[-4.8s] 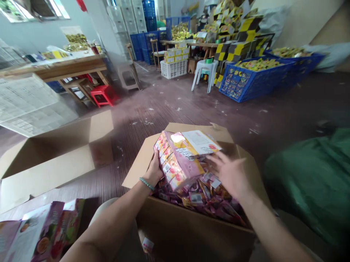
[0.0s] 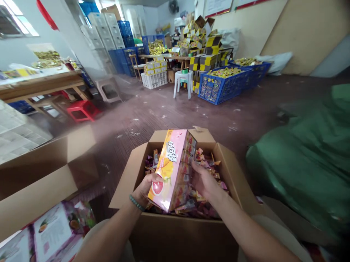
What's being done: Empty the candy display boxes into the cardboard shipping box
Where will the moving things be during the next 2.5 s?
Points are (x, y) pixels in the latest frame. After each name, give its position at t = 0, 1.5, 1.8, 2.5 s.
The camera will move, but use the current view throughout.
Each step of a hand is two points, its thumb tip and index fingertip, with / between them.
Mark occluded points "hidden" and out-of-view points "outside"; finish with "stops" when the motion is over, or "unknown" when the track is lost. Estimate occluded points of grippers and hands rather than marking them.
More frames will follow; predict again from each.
pink grapefruit candy display box: (172, 170) (168, 184) (172, 180) (173, 168)
right hand: (192, 160)/(186, 159) (186, 159)/(187, 158) (194, 161)/(200, 159) (209, 147)/(213, 157)

